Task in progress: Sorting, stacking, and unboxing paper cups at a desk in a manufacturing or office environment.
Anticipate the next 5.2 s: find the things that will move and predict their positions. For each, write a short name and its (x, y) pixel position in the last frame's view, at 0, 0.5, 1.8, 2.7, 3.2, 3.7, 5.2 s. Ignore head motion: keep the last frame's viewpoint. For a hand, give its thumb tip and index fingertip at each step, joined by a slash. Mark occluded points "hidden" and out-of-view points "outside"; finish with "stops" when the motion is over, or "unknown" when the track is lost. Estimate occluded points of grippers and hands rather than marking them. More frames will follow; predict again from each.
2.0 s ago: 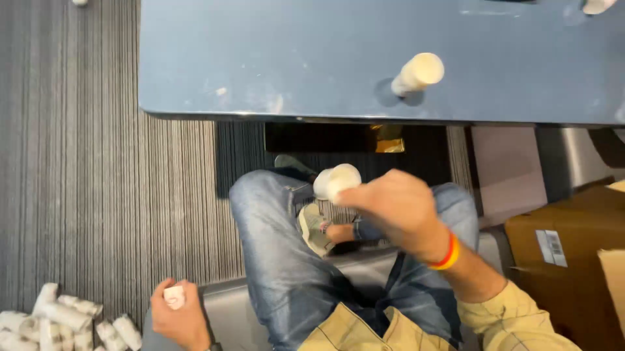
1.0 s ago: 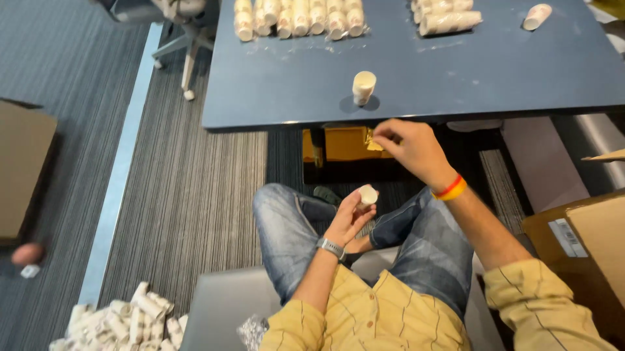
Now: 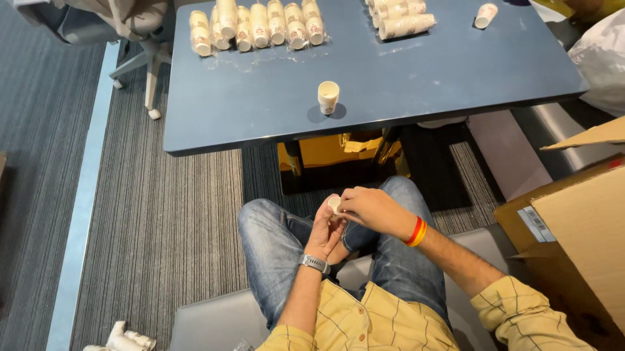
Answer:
white paper cup: (335, 207) (332, 204) (341, 77) (320, 84) (320, 84) (320, 84) hidden
white paper cup: hidden (331, 162) (327, 93) hidden hidden hidden hidden
left hand: (327, 205)/(336, 195) (325, 203)/(331, 190) (324, 201)/(333, 188) (318, 202)/(326, 195) (297, 198)/(307, 195) (312, 199)/(319, 192) (336, 202)/(347, 191)
right hand: (342, 216)/(341, 210) (342, 164)/(342, 160) (345, 90)/(352, 84) outside outside unknown

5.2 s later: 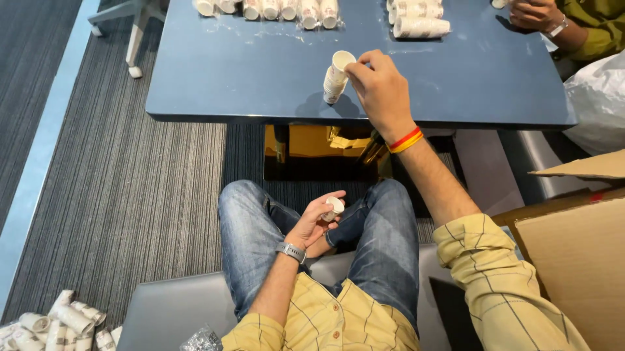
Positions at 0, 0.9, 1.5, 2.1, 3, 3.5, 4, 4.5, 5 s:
white paper cup: (333, 208) (334, 201) (325, 194) (326, 196) (351, 75) (340, 72) stops
white paper cup: hidden hidden hidden (344, 63) (333, 76) hidden hidden hidden hidden
left hand: (332, 204)/(343, 193) (331, 202)/(339, 191) (320, 191)/(329, 183) (321, 193)/(331, 183) (308, 187)/(328, 182) (309, 187)/(325, 185) (310, 186)/(324, 184) stops
right hand: (349, 74)/(349, 69) (342, 83)/(339, 79) (329, 200)/(330, 194) (350, 72)/(353, 66) (342, 95)/(344, 85) (349, 92)/(356, 67) outside outside outside

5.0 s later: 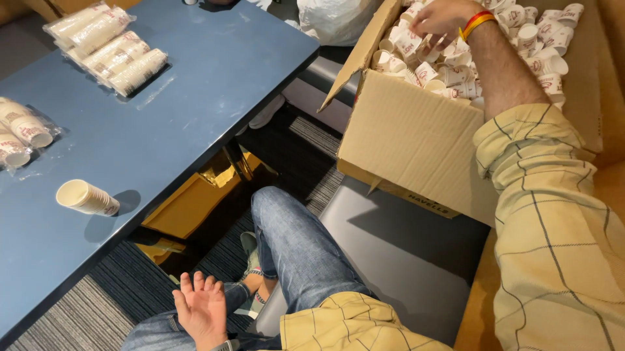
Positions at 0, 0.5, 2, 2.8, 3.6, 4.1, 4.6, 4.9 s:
white paper cup: hidden hidden (313, 162) (85, 168) (33, 201) (33, 201) hidden hidden
white paper cup: hidden hidden (305, 185) (202, 267) (202, 268) (188, 272) (19, 171) (45, 178)
left hand: (173, 290)/(185, 274) (174, 290)/(186, 274) (199, 285)/(208, 253) (185, 280)/(192, 258) (182, 280)/(192, 258) (180, 278)/(192, 259) (171, 278)/(186, 253) (172, 278)/(185, 255)
right hand: (411, 32)/(415, 33) (405, 65)/(409, 58) (301, 178)/(294, 167) (58, 190)/(49, 155) (48, 214)/(29, 182) (181, 290)/(166, 285) (28, 185)/(7, 172) (35, 188)/(9, 179)

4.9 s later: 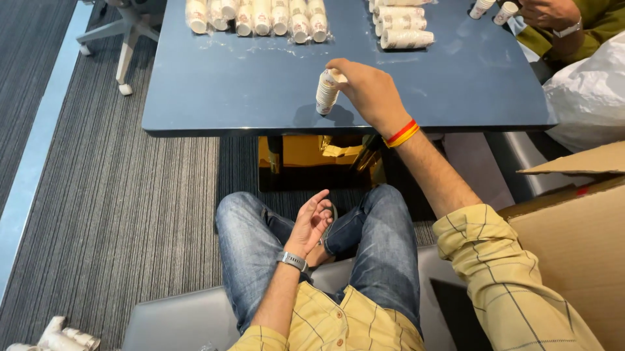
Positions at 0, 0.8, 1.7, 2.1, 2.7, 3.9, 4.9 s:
white paper cup: hidden hidden hidden (588, 215) (328, 195) (317, 192) (319, 61)
white paper cup: hidden hidden hidden hidden (339, 189) (321, 66) hidden
left hand: (313, 199)/(326, 191) (293, 194)/(306, 191) (288, 197)/(298, 194) (315, 209)/(330, 197) (322, 205)/(323, 191) (313, 197)/(319, 185) (303, 199)/(314, 191)

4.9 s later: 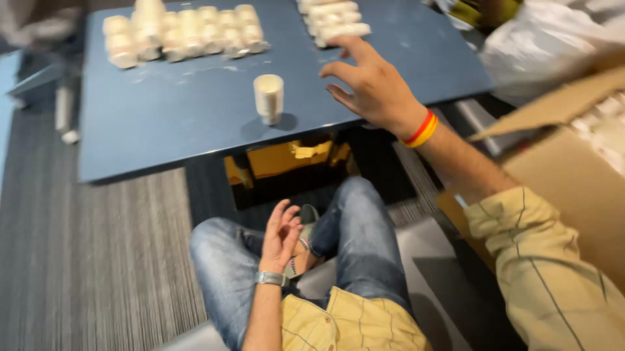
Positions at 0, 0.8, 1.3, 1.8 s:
white paper cup: hidden hidden outside (352, 211)
left hand: (278, 212)/(287, 202) (244, 213)/(259, 205) (260, 211)/(269, 203) (283, 218)/(307, 200)

